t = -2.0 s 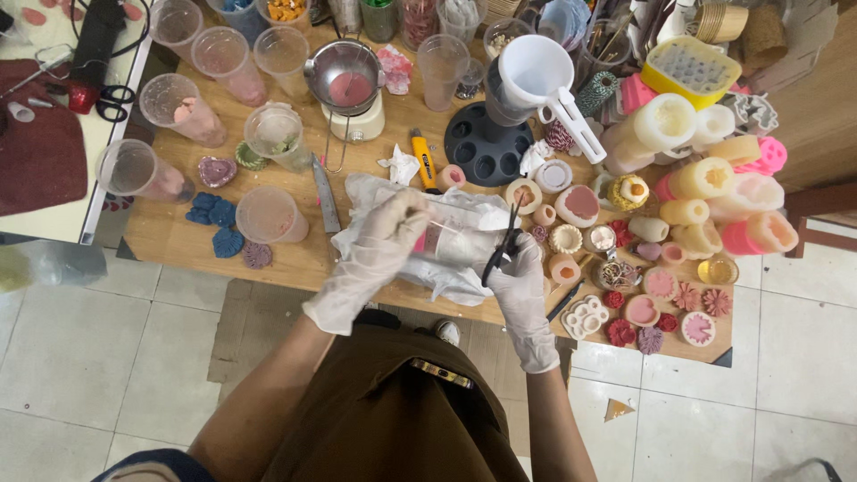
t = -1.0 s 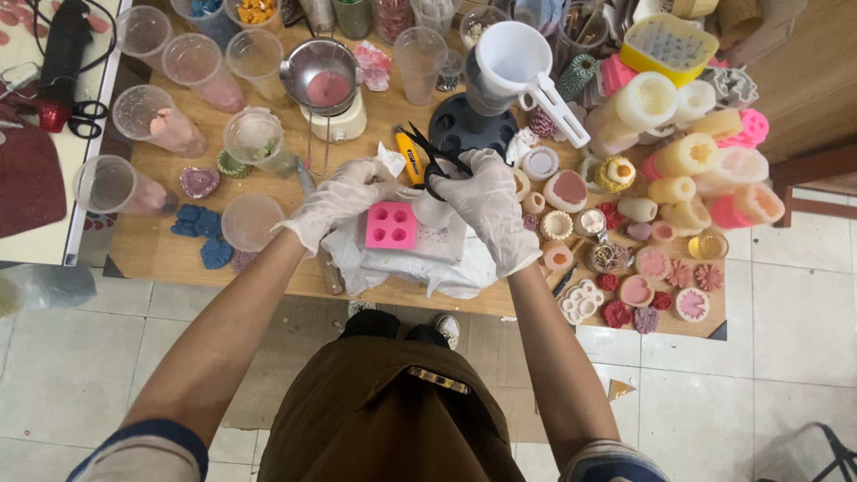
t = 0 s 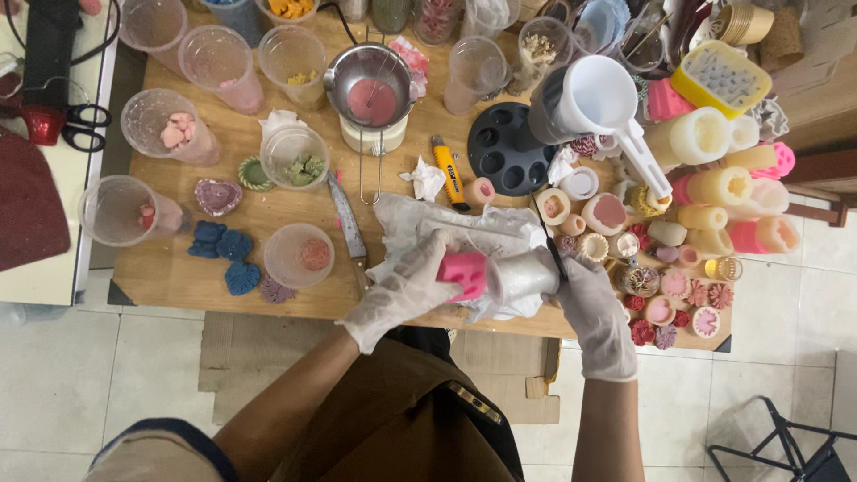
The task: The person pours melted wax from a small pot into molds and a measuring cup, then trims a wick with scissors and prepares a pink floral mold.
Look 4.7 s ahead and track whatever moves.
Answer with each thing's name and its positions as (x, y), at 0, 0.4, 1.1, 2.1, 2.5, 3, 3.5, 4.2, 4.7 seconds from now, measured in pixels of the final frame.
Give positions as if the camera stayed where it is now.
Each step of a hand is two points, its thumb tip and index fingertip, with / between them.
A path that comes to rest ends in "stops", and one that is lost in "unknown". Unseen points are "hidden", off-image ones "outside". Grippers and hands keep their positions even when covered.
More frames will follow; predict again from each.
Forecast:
black scissors: (550, 246) (561, 250) (564, 255) (572, 264) (512, 263) (555, 323) (507, 339) (501, 333) (525, 341)
pink square four-cavity silicone mold: (463, 273) (478, 258) (464, 266) (485, 284) (454, 260) stops
left hand: (465, 291)/(455, 248) (480, 280)/(466, 202) (464, 284)/(454, 223) (498, 296)/(495, 291) (474, 305)/(471, 299) (476, 315)/(478, 306) (467, 322)/(469, 292) (456, 324)/(459, 297) (475, 321)/(480, 317)
right hand: (559, 256)/(549, 253) (573, 265)/(560, 258) (576, 271)/(562, 262) (566, 290)/(564, 269) (512, 287)/(530, 260) (542, 339)/(569, 320) (504, 351)/(513, 363) (497, 345)/(513, 359) (527, 350)/(539, 368)

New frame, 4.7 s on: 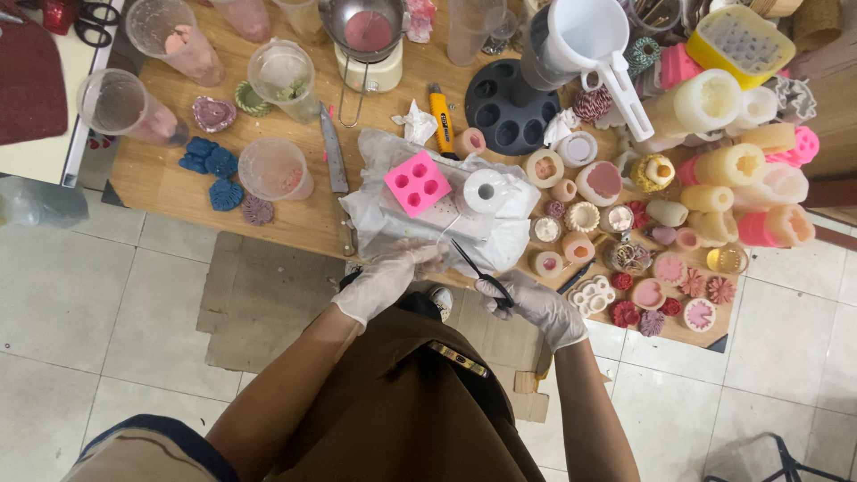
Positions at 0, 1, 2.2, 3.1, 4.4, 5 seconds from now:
black scissors: (482, 276) (460, 261) (459, 261) (505, 293) (486, 249) (492, 267)
left hand: (436, 253)/(442, 252) (421, 247)/(427, 252) (426, 248)/(427, 255) (432, 234)/(434, 234) (439, 230)/(448, 236) (439, 236)/(442, 238)
right hand: (481, 283)/(494, 307) (453, 268)/(469, 291) (452, 268)/(461, 288) (508, 303)/(510, 317) (477, 272)/(473, 271) (491, 272)/(496, 293)

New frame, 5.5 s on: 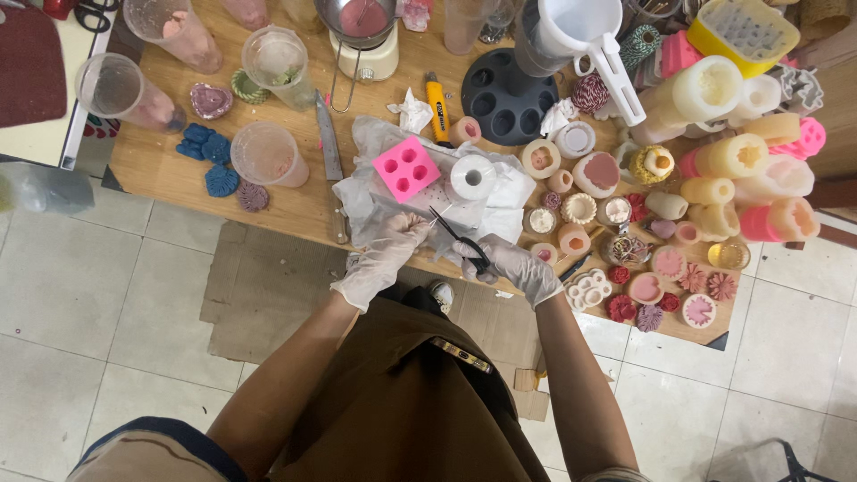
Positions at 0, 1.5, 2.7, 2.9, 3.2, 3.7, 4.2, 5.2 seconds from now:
black scissors: (461, 240) (489, 221) (478, 157) (499, 165) (496, 161) (489, 168) (486, 170) (489, 155)
left hand: (429, 227)/(430, 232) (442, 239)/(446, 243) (446, 230)/(451, 232) (430, 218)/(440, 219) (436, 210)/(448, 211) (439, 207)/(455, 209) (438, 207)/(456, 208) (443, 225)/(444, 223)
right hand: (457, 243)/(468, 268) (454, 234)/(455, 227) (471, 177)/(490, 155) (487, 189)/(501, 154) (491, 185)/(510, 148) (487, 192)/(513, 147) (486, 195)/(512, 149) (483, 171)/(501, 157)

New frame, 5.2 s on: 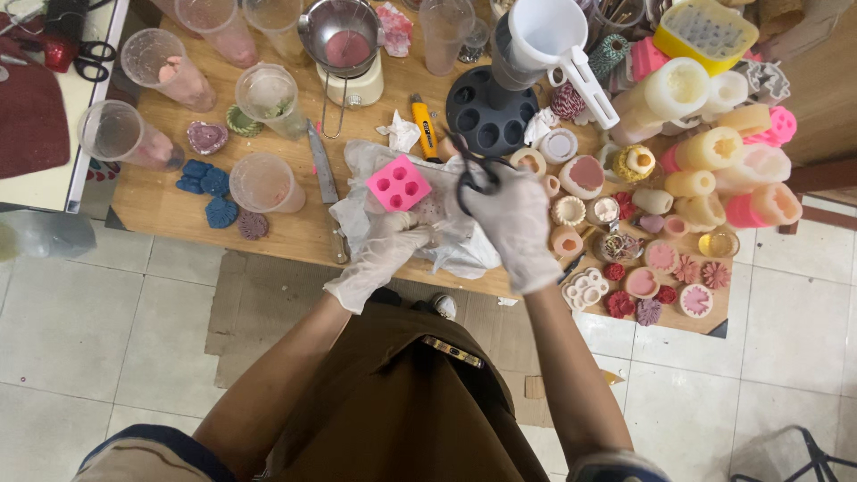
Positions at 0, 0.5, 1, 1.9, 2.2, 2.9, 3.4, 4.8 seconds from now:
black scissors: (470, 165) (525, 230) (461, 252) (506, 247) (486, 230) (478, 222) (474, 213) (513, 202)
bunch of short white wick pieces: hidden hidden hidden hidden hidden (430, 249) (416, 238) (395, 184)
left hand: (433, 235)/(435, 233) (424, 237)/(424, 241) (425, 237)/(427, 243) (425, 250)/(428, 259) (441, 256)/(450, 259) (417, 246)/(429, 243) (405, 223)/(416, 223) (381, 187)/(384, 165)
right hand: (466, 180)/(482, 166) (514, 232)/(530, 250) (461, 254)/(470, 281) (475, 276)/(463, 264) (451, 247)/(450, 239) (439, 237)/(441, 233) (434, 223)/(438, 211) (474, 210)/(472, 205)

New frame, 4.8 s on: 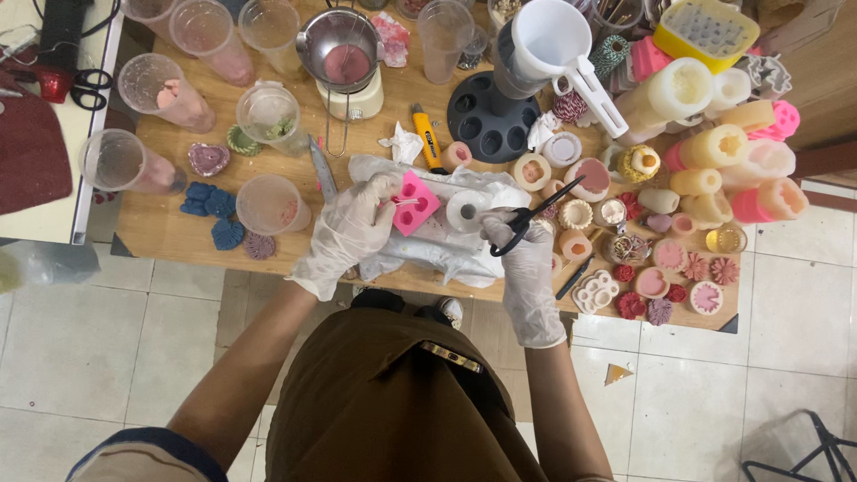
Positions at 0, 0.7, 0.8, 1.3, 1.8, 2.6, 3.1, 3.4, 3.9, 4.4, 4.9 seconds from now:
black scissors: (528, 217) (486, 195) (497, 197) (498, 189) (440, 161) (444, 156) (458, 173) (472, 185) (512, 298) (474, 272) (473, 269)
spool of white wick: (466, 213) (465, 218) (471, 221) (464, 220) (441, 202) (437, 192) (448, 204) (461, 215) (473, 218) stops
left hand: (392, 206)/(394, 183) (458, 243)/(440, 222) (455, 244)/(442, 229) (431, 245)/(426, 236) (401, 220)/(396, 214) (421, 213)/(416, 197) (438, 237)/(440, 239) (447, 255)/(450, 251) (442, 253)/(450, 258) (437, 252)/(441, 259) (437, 248)/(440, 254)
right hand: (488, 226)/(486, 221) (481, 217)/(481, 193) (489, 217)/(490, 190) (475, 205)/(487, 190) (430, 178)/(455, 162) (426, 178)/(457, 166) (452, 186)/(475, 177) (465, 206)/(484, 191) (510, 306)/(534, 346) (474, 282)/(507, 314) (470, 277)/(504, 308)

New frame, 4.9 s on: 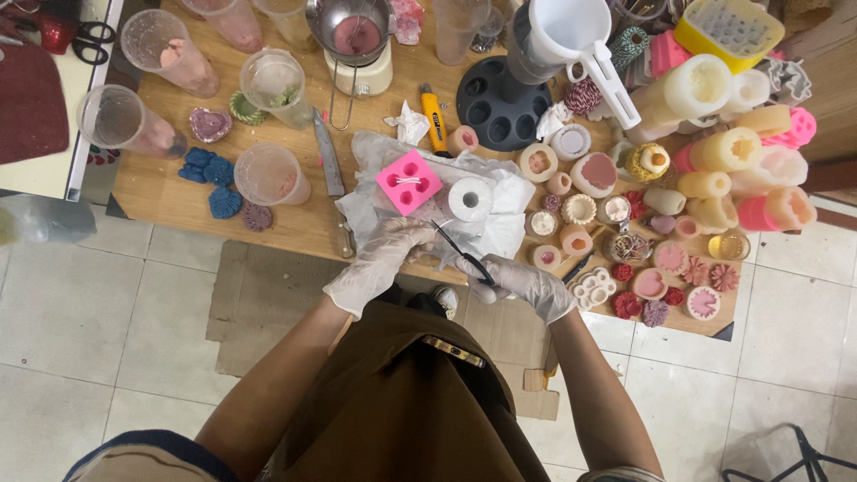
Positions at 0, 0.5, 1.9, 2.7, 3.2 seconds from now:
black scissors: (465, 256) (467, 256) (509, 260) (430, 249) (321, 242)
left hand: (430, 233)/(433, 239) (432, 235)/(432, 235) (408, 181)/(407, 174) (443, 235)/(456, 234) (335, 250)/(349, 243)
right hand: (461, 264)/(494, 297) (465, 262)/(493, 295) (511, 271)/(518, 309) (426, 280)/(443, 272) (444, 198)/(456, 167)

